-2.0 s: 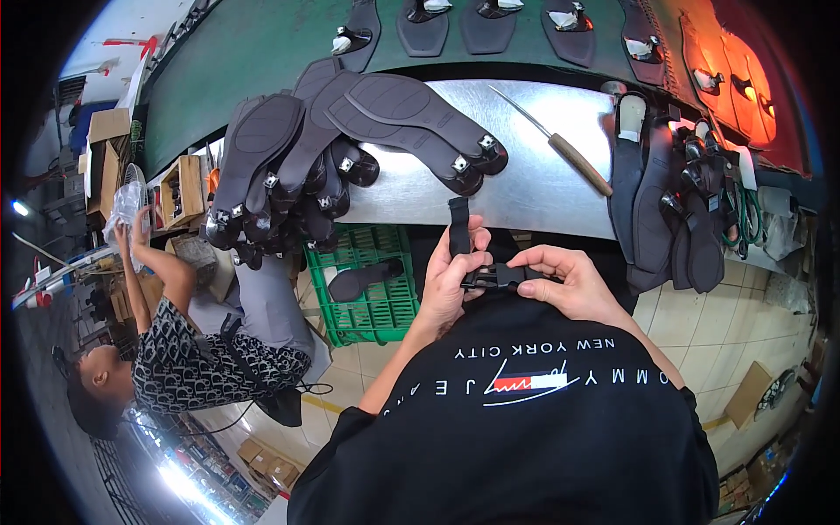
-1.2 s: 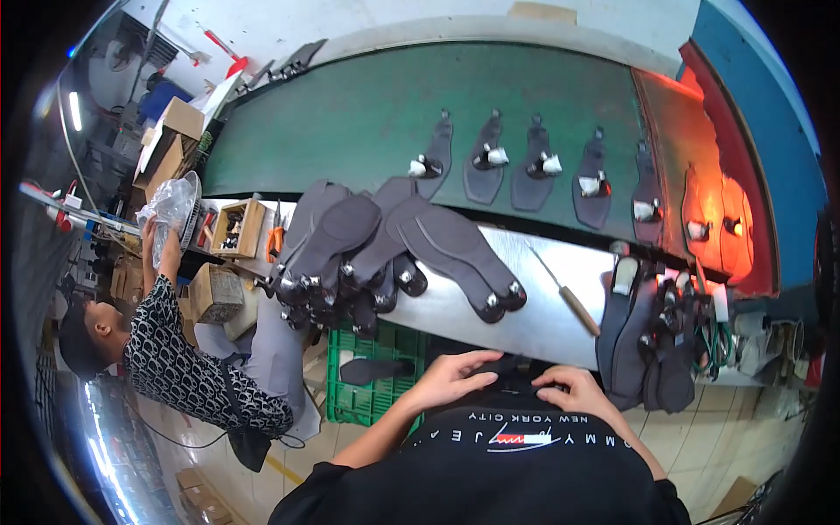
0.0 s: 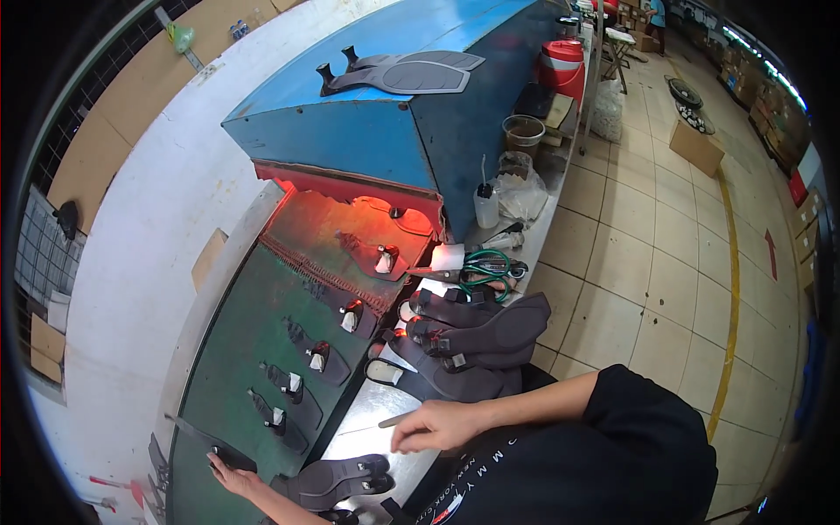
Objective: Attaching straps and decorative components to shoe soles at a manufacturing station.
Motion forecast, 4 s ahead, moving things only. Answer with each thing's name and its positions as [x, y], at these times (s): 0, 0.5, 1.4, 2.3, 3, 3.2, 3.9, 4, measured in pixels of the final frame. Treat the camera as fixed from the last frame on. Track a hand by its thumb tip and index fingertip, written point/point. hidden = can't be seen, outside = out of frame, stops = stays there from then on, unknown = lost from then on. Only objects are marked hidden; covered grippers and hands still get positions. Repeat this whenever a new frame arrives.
black shoe sole: [213, 444] [364, 423] [385, 466] [388, 468] [389, 471] [395, 469] [397, 480] [399, 480]
glossy black heel with metal tip: hidden [363, 445] [379, 474] [360, 481] [371, 485] [388, 482] [399, 492] [402, 490]
left hand: [212, 456]/[212, 459] [358, 461]/[343, 444] [376, 485]/[358, 472] [346, 487]/[349, 471] [376, 491]/[360, 472] [392, 492]/[370, 478] [401, 504]/[384, 489] [404, 502]/[386, 487]
right hand: [409, 454]/[399, 453] [366, 413]/[351, 396] [405, 466]/[375, 458] [401, 474]/[373, 463] [407, 474]/[377, 463] [411, 473]/[379, 466] [416, 483]/[382, 479] [418, 483]/[385, 479]

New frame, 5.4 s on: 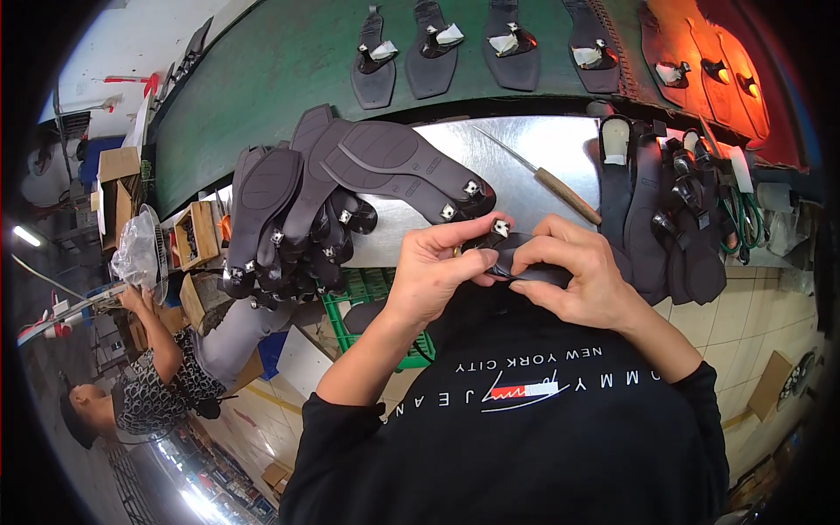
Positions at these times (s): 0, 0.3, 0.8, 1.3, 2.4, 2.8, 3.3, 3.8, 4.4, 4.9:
wooden-handled awl: [546, 179] [546, 179] [546, 179] [546, 179] [497, 204] [474, 217] [516, 216] [580, 230] [508, 230] [515, 202]
black shoe sole: [541, 265] [535, 253] [524, 260] [525, 262] [461, 118] [486, 107] [577, 110] [596, 124] [514, 87] [320, 107]
glossy black heel with metal tip: [496, 241] [495, 237] [489, 265] [497, 272] [412, 226] [482, 243] [558, 224] [574, 236] [476, 232] [304, 217]
left hand: [489, 256]/[497, 214] [478, 229]/[499, 210] [479, 235]/[505, 228] [499, 247]/[512, 244] [399, 185]/[423, 179] [429, 177]/[453, 178] [454, 121]/[499, 147] [445, 136]/[503, 159] [379, 160]/[455, 168] [277, 195]/[308, 173]
right hand: [524, 290]/[524, 267] [529, 280]/[528, 265] [524, 261]/[541, 257] [529, 259]/[544, 255] [531, 221]/[502, 183] [501, 235]/[484, 198] [541, 233]/[535, 172] [590, 205]/[568, 222] [526, 249]/[525, 248] [533, 216]/[526, 217]

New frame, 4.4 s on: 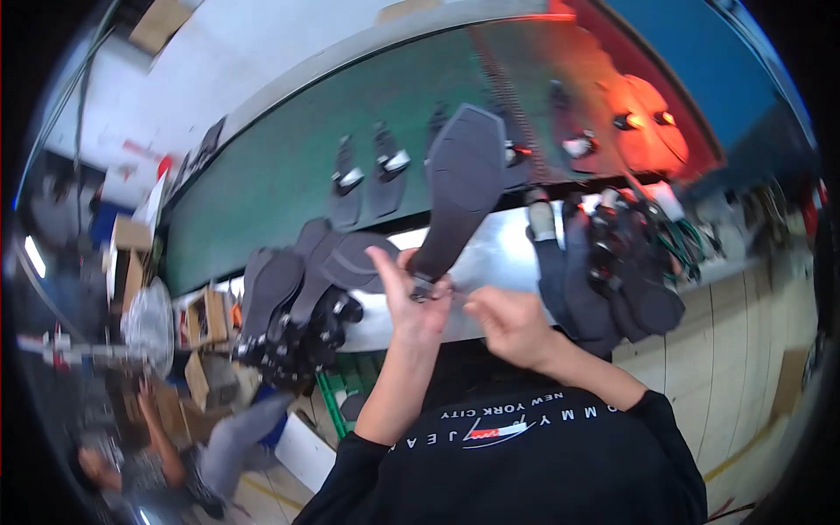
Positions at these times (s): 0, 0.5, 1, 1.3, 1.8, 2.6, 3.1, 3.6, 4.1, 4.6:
wooden-handled awl: [461, 298] [464, 278] [399, 301] [403, 283] [502, 225] [519, 227] [525, 224] hidden hidden hidden
black shoe sole: [459, 190] [319, 212] [354, 263] stops
glossy black heel with metal tip: [423, 289] [313, 286] [361, 320] [361, 320] hidden hidden hidden hidden hidden hidden
black shoe sole: [345, 188] [345, 188] [345, 188] [345, 188] [331, 182] [303, 142] [272, 141] [398, 253] [429, 263] [426, 261]
glossy black heel with metal tip: [346, 180] [346, 180] [346, 180] [346, 180] [336, 179] [294, 139] [333, 172] [406, 237] [428, 245] [405, 254]
black sole with attached heel: [370, 272] [370, 272] [383, 314] [373, 317] hidden hidden hidden hidden hidden hidden
black sole with attached heel: [367, 255] [367, 255] [378, 282] [385, 292] hidden hidden hidden hidden hidden hidden
left hand: [365, 251]/[418, 256] [290, 275]/[314, 261] [361, 331]/[359, 315] [330, 317]/[328, 306] [337, 184]/[326, 170] [295, 140]/[289, 136] [262, 153]/[274, 142] [391, 236]/[409, 228] [428, 230]/[442, 231] [416, 250]/[417, 241]
right hand: [473, 308]/[473, 308] [479, 285]/[474, 287] [405, 313]/[399, 290] [413, 296]/[406, 285] [497, 257]/[497, 235] [508, 259]/[511, 247] [508, 257]/[512, 246] [494, 262]/[501, 252] [496, 260]/[504, 244] [534, 249]/[533, 257]

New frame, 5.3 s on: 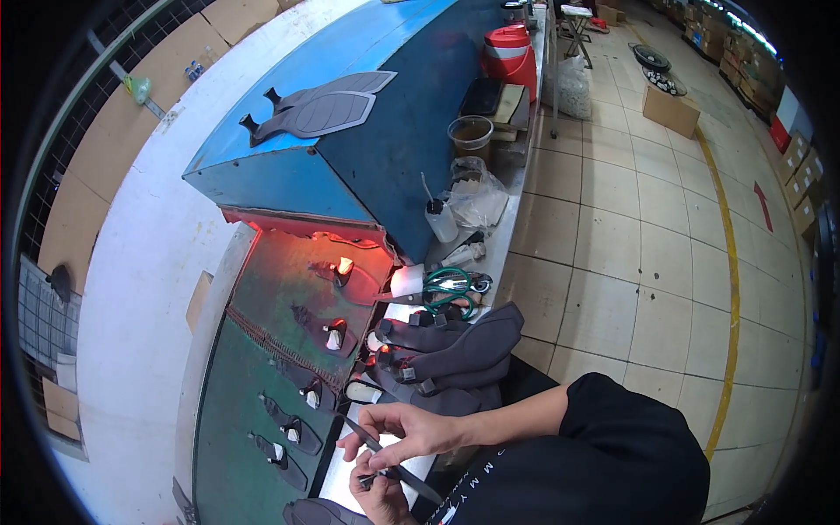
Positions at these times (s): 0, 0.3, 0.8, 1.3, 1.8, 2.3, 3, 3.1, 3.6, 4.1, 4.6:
black shoe sole: [391, 462] [426, 413] [607, 102] [502, 353] [386, 423] [381, 431] [383, 413] [382, 413] [384, 412] [387, 399] [551, 279]
glossy black heel with metal tip: [374, 478] [383, 465] [349, 461] [351, 479] [360, 481] [370, 484] [362, 476] [362, 476] [357, 476] [353, 472] [352, 464]
left hand: [379, 471]/[373, 457] [384, 473]/[371, 457] [332, 467]/[325, 446] [353, 482]/[336, 464] [356, 490]/[338, 474] [363, 490]/[349, 475] [362, 482]/[341, 472] [362, 485]/[340, 474] [349, 483]/[333, 472] [348, 477]/[336, 465] [348, 470]/[334, 458]
right hand: [373, 464]/[378, 441] [399, 390]/[388, 375] [590, 42]/[590, 65] [454, 327]/[430, 298] [394, 436]/[368, 423] [389, 445]/[365, 426] [388, 428]/[365, 409] [389, 428]/[365, 409] [391, 423]/[371, 408] [394, 416]/[374, 396] [525, 228]/[511, 200]

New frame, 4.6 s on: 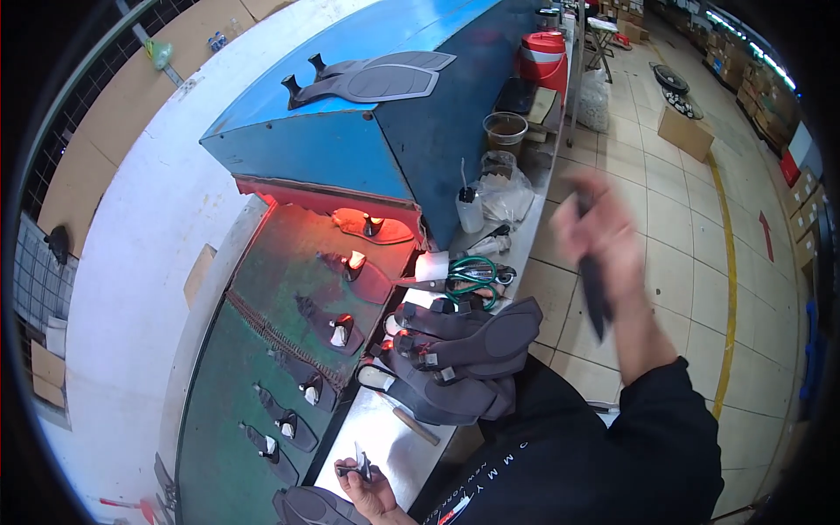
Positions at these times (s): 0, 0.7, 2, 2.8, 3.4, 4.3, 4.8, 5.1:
black shoe sole: [592, 276] [418, 456] [426, 465] [432, 451] [440, 443] [434, 452] [441, 453] [444, 458]
glossy black heel with metal tip: [356, 466] [389, 475] [402, 480] [409, 459] [408, 450] [419, 472] [427, 474] [432, 479]
left hand: [351, 473]/[335, 458] [394, 484]/[376, 471] [409, 488]/[393, 471] [406, 471]/[395, 448] [411, 459]/[400, 436] [406, 465]/[411, 448] [417, 460]/[424, 452] [423, 462]/[431, 461]
right hand: [582, 218]/[568, 189] [425, 463]/[390, 454] [427, 469]/[399, 460] [424, 455]/[415, 452] [437, 455]/[421, 451] [430, 456]/[416, 442] [432, 458]/[423, 445] [434, 459]/[434, 452]

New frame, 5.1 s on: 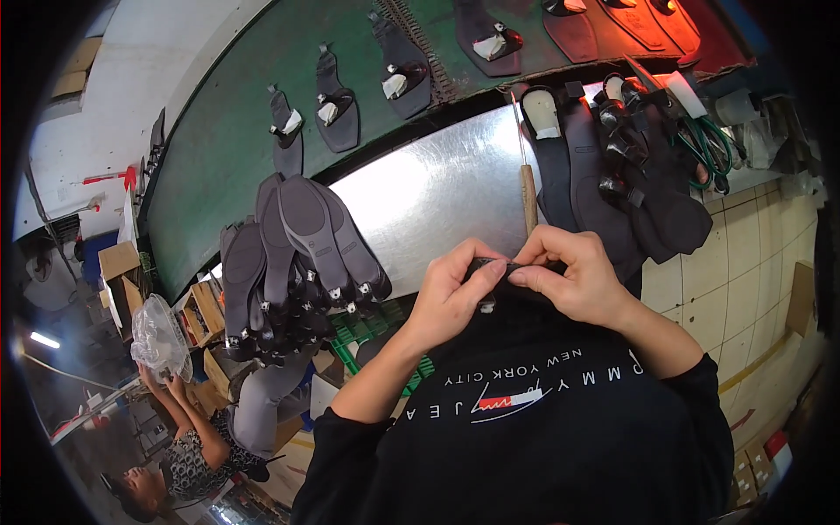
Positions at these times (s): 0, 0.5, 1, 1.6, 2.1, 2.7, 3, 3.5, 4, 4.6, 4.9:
wooden-handled awl: [528, 176] [522, 171] [442, 261] [424, 242] [473, 178] [452, 219] [442, 237] [452, 172] [484, 178] [515, 198] [515, 198]
black shoe sole: [518, 278] [354, 202] [410, 167] [481, 140] [477, 143] [472, 134] [423, 123] [265, 245] stops
glossy black heel with metal tip: [486, 291] [338, 291] [379, 279] [433, 261] [412, 246] [394, 248] [370, 258] [280, 321] stops
black shoe sole: [286, 135] [286, 135] [286, 135] [286, 135] [286, 135] [286, 135] [286, 135] [286, 135] [289, 131] [271, 77] [490, 207]
glossy black heel with metal tip: [287, 125] [287, 125] [287, 125] [287, 125] [287, 125] [287, 125] [287, 125] [287, 125] [297, 127] [240, 48] [464, 216]
left hand: [497, 264]/[501, 268] [332, 262]/[342, 242] [383, 219]/[400, 215] [340, 201]/[379, 193] [321, 206]/[375, 192] [345, 196]/[416, 189] [345, 197]/[402, 195] [323, 338]/[287, 315] [294, 132]/[275, 129] [237, 59]/[232, 48] [455, 229]/[448, 209]
right hand: [519, 277]/[526, 267] [511, 178]/[505, 138] [458, 262]/[433, 218] [451, 257]/[436, 198] [487, 199]/[464, 206] [466, 283]/[463, 278] [452, 246]/[458, 247] [481, 192]/[464, 170] [497, 194]/[481, 168] [532, 151]/[529, 140] [514, 147]/[493, 146]

